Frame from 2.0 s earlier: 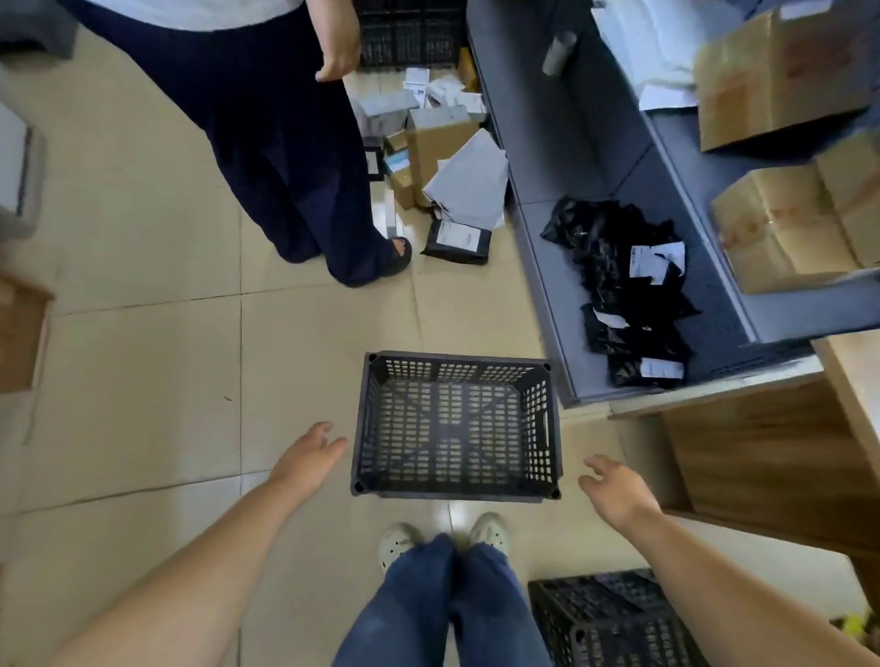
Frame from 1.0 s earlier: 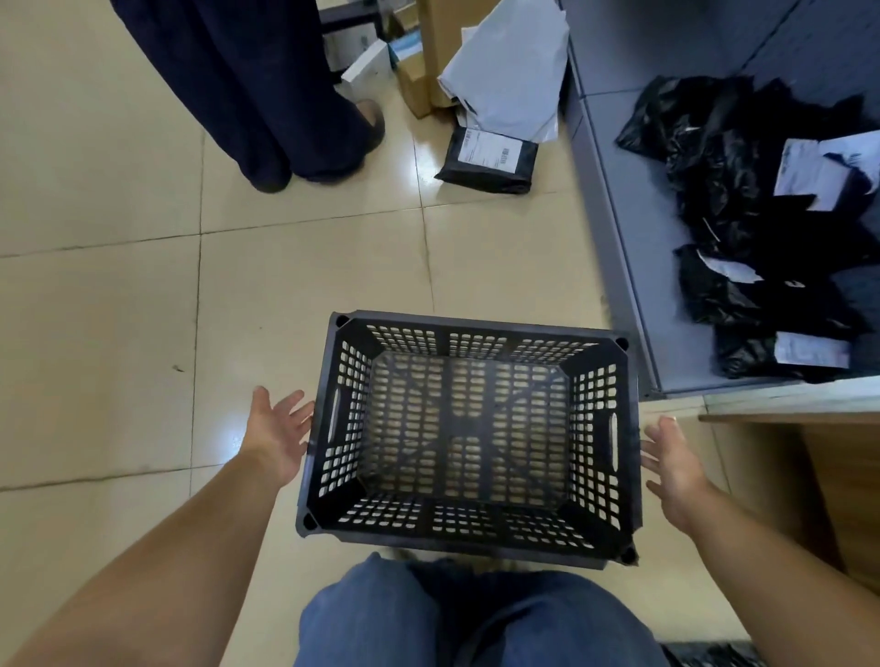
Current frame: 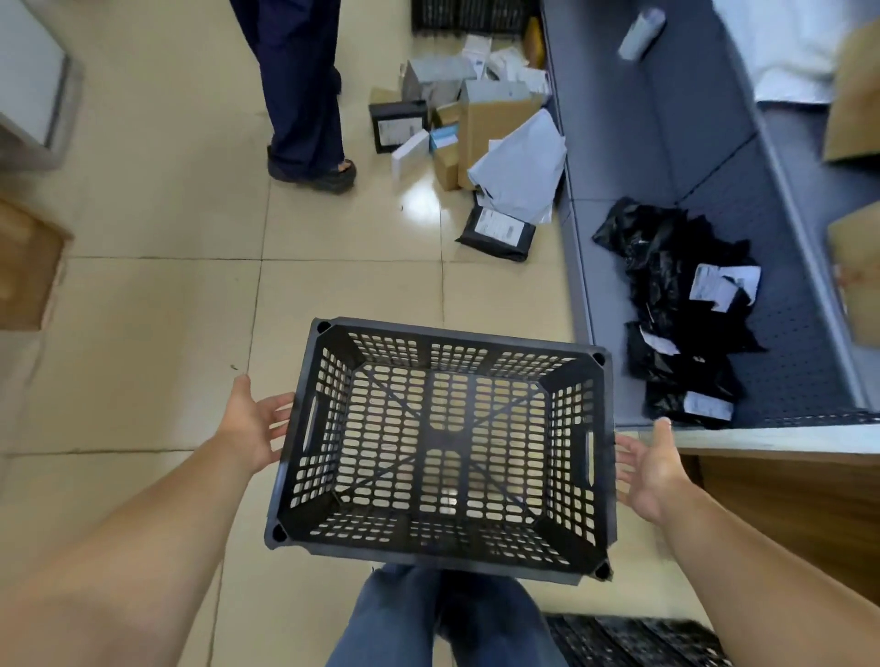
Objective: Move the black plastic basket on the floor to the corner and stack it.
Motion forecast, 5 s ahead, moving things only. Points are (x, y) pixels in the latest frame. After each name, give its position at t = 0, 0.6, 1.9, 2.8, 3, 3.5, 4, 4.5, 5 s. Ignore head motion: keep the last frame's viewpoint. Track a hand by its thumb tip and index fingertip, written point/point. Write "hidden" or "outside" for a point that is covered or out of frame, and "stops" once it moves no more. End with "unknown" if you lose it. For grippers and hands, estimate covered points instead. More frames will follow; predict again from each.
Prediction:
black plastic basket: (444, 447) (267, 513) outside hidden hidden hidden hidden hidden hidden
left hand: (247, 372)/(305, 397) outside/(19, 539) unknown
right hand: (656, 416)/(606, 437) (577, 306)/(521, 370) outside unknown

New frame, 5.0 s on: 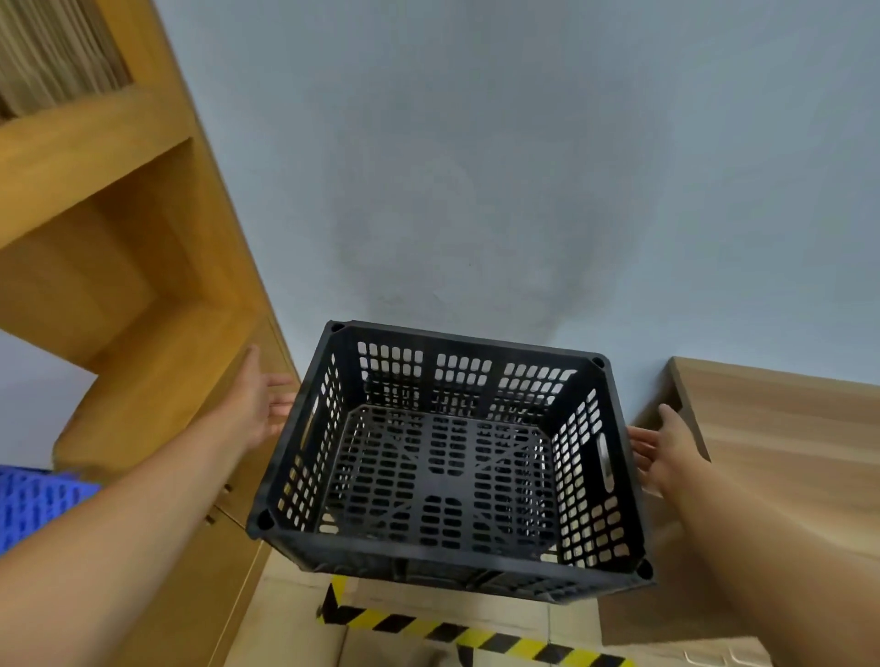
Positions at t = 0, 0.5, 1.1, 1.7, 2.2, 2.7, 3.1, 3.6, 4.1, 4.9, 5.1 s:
black plastic basket: (450, 461) (459, 401) (457, 392) (451, 401) (449, 402) (447, 398) (446, 396) (444, 399) (447, 395) (448, 384) (448, 384)
left hand: (259, 346)/(303, 381) (295, 297)/(330, 331) (320, 308)/(340, 332) (319, 396)/(325, 377) (310, 401)/(316, 378) (333, 391)/(305, 354) (405, 422)/(396, 383) (382, 413)/(376, 378) (352, 393)/(346, 367) (363, 371)/(358, 339) (372, 347)/(367, 318)
right hand: (657, 406)/(614, 429) (630, 355)/(601, 377) (609, 363)/(596, 375) (581, 434)/(604, 431) (574, 446)/(596, 450) (581, 441)/(600, 443) (484, 432)/(520, 407) (472, 420)/(508, 407) (427, 412)/(458, 400) (506, 398)/(530, 375) (545, 397)/(570, 366)

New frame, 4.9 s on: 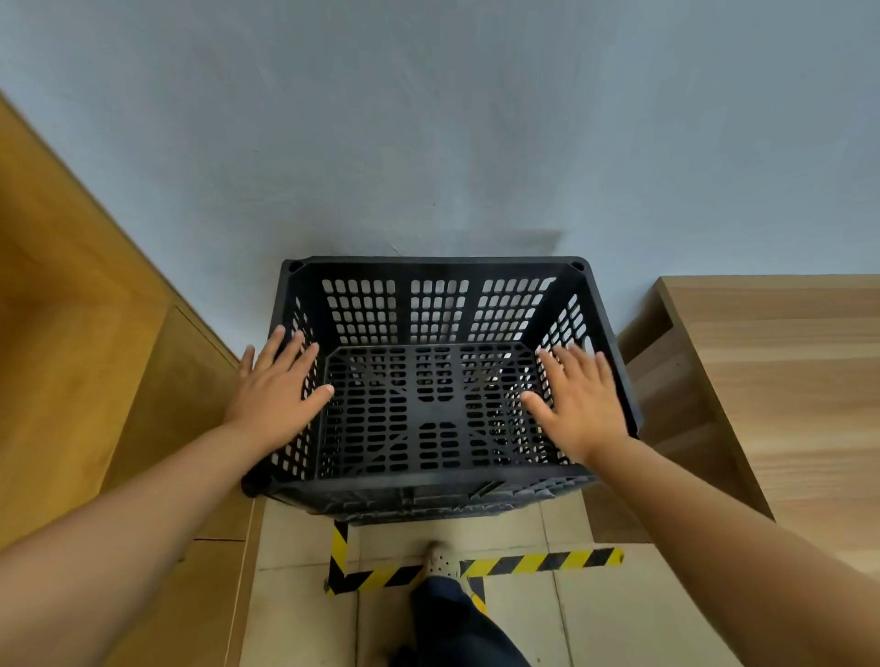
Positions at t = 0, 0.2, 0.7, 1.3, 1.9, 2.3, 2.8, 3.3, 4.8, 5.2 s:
left hand: (330, 379)/(313, 333) (334, 341)/(318, 300) (340, 323)/(319, 284) (445, 299)/(438, 244) (458, 311)/(457, 243) (494, 295)/(479, 249) (642, 444)/(663, 402) outside unknown
right hand: (525, 387)/(542, 346) (567, 374)/(586, 326) (558, 365)/(583, 318) (535, 286)/(563, 244) (529, 282)/(544, 241) (596, 357)/(631, 324) (659, 555)/(743, 564) outside unknown

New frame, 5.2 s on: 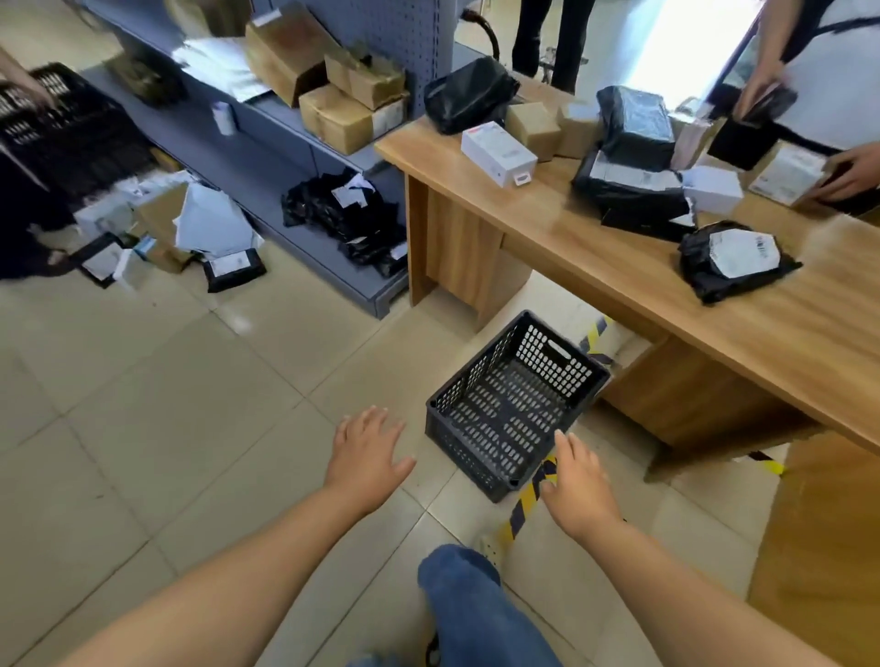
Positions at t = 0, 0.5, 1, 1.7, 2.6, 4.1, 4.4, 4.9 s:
black plastic basket: (516, 403) (516, 403) (516, 403) (486, 415) (403, 456) (316, 478) (271, 486) (215, 530)
left hand: (414, 450)/(403, 409) (464, 410)/(443, 396) (471, 446)/(467, 421) (434, 448)/(428, 435) (329, 453)/(315, 440) (56, 559)/(137, 541) outside/(53, 611) outside
right hand: (544, 474)/(559, 424) (540, 412)/(545, 381) (512, 432)/(519, 406) (503, 449)/(509, 422) (471, 432)/(480, 414) (360, 332)/(362, 366) (287, 320)/(301, 353) (174, 331)/(196, 365)

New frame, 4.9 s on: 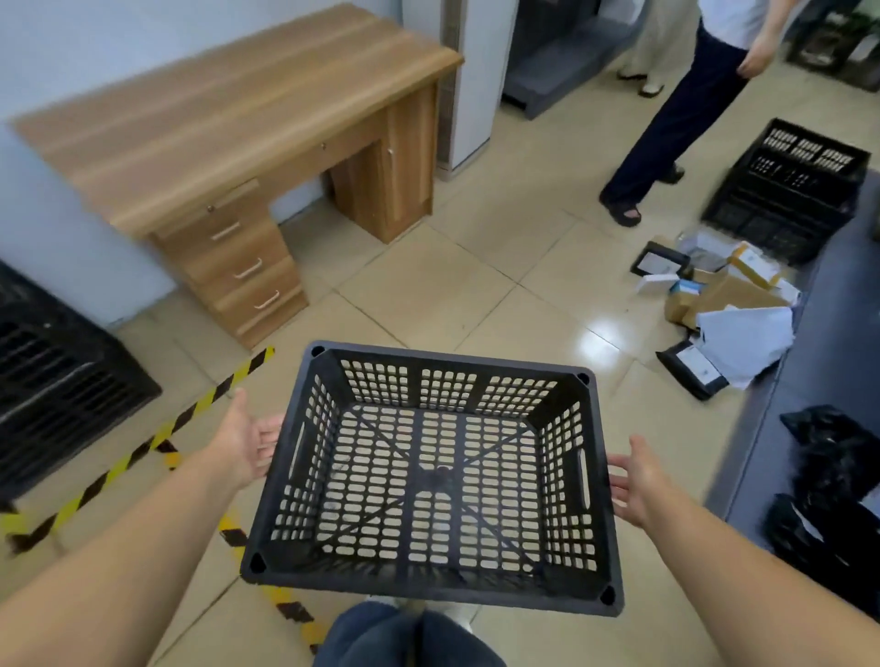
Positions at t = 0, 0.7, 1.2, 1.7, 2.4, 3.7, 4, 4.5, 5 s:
black plastic basket: (439, 476) (212, 583) outside outside outside outside outside outside outside
left hand: (242, 388)/(300, 424) outside outside unknown
right hand: (630, 439)/(595, 461) (388, 385)/(372, 426) (71, 383)/(96, 436) outside outside outside outside outside outside

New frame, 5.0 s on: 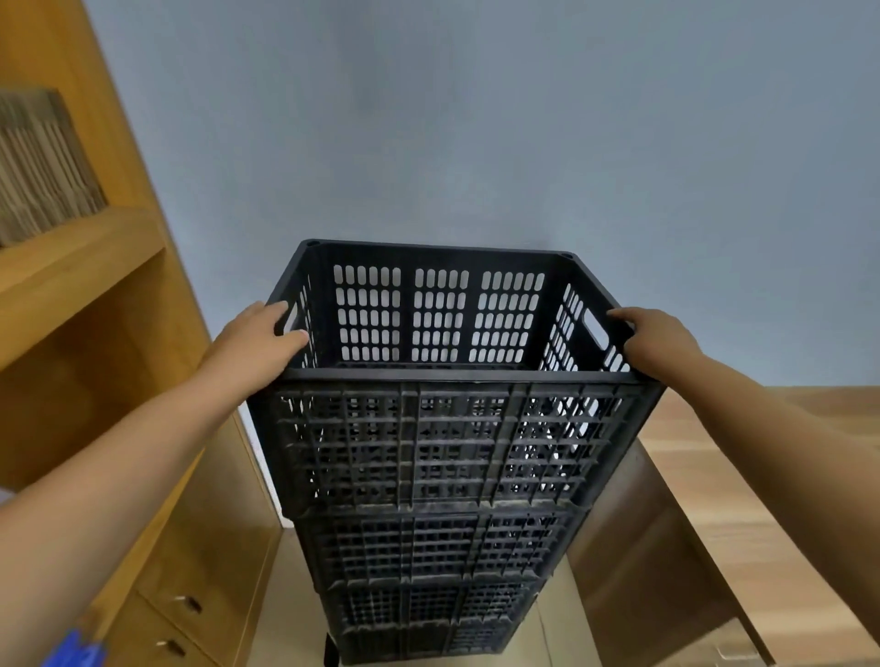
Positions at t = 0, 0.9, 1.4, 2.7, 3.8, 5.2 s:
black plastic basket: (447, 374) (453, 377) (456, 376) (452, 383) (439, 398) (439, 398)
left hand: (307, 330)/(286, 297) (297, 335)/(312, 324) (321, 338)/(317, 336) (325, 326)/(326, 303) (348, 253)/(332, 228) (507, 329)/(512, 287)
right hand: (636, 346)/(607, 309) (630, 341)/(615, 319) (595, 330)/(610, 328) (573, 349)/(570, 318) (534, 259)/(540, 228) (578, 272)/(595, 254)

